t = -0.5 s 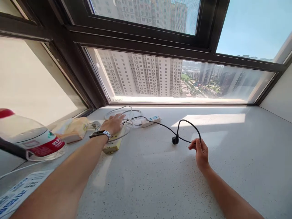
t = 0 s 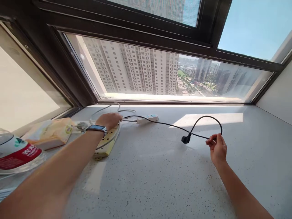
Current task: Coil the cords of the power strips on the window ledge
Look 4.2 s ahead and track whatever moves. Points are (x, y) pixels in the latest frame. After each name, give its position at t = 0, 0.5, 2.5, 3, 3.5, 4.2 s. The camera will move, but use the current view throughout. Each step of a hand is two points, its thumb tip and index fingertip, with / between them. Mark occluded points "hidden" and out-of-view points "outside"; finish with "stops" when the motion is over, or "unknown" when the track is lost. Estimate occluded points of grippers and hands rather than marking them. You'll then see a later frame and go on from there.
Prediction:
cream power strip with black cord: (107, 143) (131, 129) (150, 114) (162, 120) (185, 129) (187, 133)
white power strip with grey cord: (148, 119) (158, 127) (176, 119) (162, 116) (138, 112) (127, 121)
left hand: (118, 120)/(119, 123) (133, 117)/(137, 120) (160, 120)/(155, 124) unknown
right hand: (219, 133)/(213, 138) (244, 127)/(239, 132) unknown

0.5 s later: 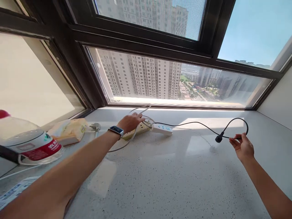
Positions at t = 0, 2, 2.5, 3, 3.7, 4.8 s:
cream power strip with black cord: (138, 130) (154, 117) (166, 122) (186, 130) (188, 134) (185, 137)
white power strip with grey cord: (162, 129) (178, 122) (165, 119) (145, 114) (140, 121) (140, 121)
left hand: (139, 119)/(143, 122) (163, 122)/(159, 126) unknown

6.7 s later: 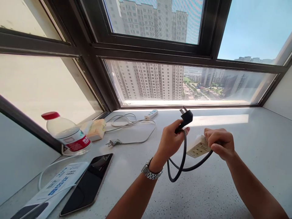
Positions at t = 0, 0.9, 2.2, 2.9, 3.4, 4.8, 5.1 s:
cream power strip with black cord: (198, 147) (192, 157) (201, 140) (206, 138) (256, 144) (262, 145) (262, 145)
left hand: (189, 127)/(188, 126) (183, 124)/(188, 128) (175, 121)/(182, 117) (179, 131)/(181, 132) (181, 132)/(181, 134) (178, 120)/(175, 113) (171, 116)/(175, 120)
right hand: (210, 146)/(211, 149) (188, 138)/(192, 124) (200, 128)/(192, 133) (202, 129)/(202, 133) (257, 131)/(259, 134) (173, 127)/(173, 136) (172, 131)/(176, 139)

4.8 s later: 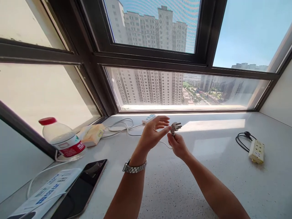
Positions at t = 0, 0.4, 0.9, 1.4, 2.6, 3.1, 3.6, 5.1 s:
white power strip with grey cord: (149, 120) (150, 119) (148, 119) (148, 119) (149, 118) (148, 120) (153, 123) (161, 127)
left hand: (171, 126)/(170, 119) (163, 123)/(168, 126) unknown
right hand: (167, 132)/(168, 142) (166, 137)/(170, 145) (187, 131)/(193, 135) (196, 130)/(207, 142) (165, 174)/(162, 166) (187, 136)/(195, 139) (207, 146)/(204, 143) (169, 153)/(177, 153)

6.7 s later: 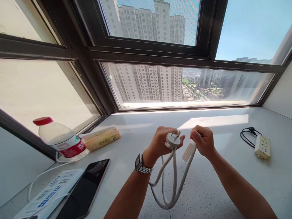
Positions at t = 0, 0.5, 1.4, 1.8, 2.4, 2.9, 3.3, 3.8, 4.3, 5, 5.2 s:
white power strip with grey cord: (189, 152) (191, 154) (191, 157) (178, 167) (184, 174) (185, 160) (194, 142) (189, 148) stops
left hand: (183, 138)/(172, 142) (206, 152)/(196, 148) (149, 121)/(150, 137) (132, 121)/(139, 139) (131, 132)/(141, 147) (157, 124)/(163, 110) (154, 114)/(165, 116) (172, 128)/(168, 119) (171, 129)/(171, 125) (184, 140)/(175, 130) (200, 157)/(192, 135)
right hand: (193, 130)/(193, 141) (194, 121)/(188, 132) (185, 144)/(174, 146) (175, 151)/(168, 154) (182, 157)/(169, 162) (185, 146)/(174, 143) (191, 129)/(186, 128) (183, 134)/(183, 137) (185, 134)/(185, 136) (184, 134)/(186, 133) (185, 134)/(186, 133)

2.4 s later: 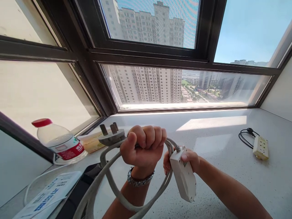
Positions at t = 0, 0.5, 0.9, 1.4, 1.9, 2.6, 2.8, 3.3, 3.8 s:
white power strip with grey cord: (183, 175) (185, 161) (193, 143) (188, 149) (189, 150) (189, 150) (190, 150) (186, 143) (171, 131)
left hand: (132, 133)/(141, 148) (157, 126)/(164, 111) (154, 115)/(165, 117) (172, 130)/(167, 120) (171, 130)/(171, 126) (183, 141)/(175, 131) (200, 158)/(192, 136) (192, 153)/(196, 137) (177, 136)/(178, 134)
right hand: (182, 158)/(169, 163) (185, 147)/(174, 144) (190, 131)/(186, 129) (182, 136)/(183, 138) (184, 135)/(185, 137) (183, 135)/(185, 135) (184, 135)/(185, 134) (195, 129)/(192, 133) (202, 128)/(196, 132)

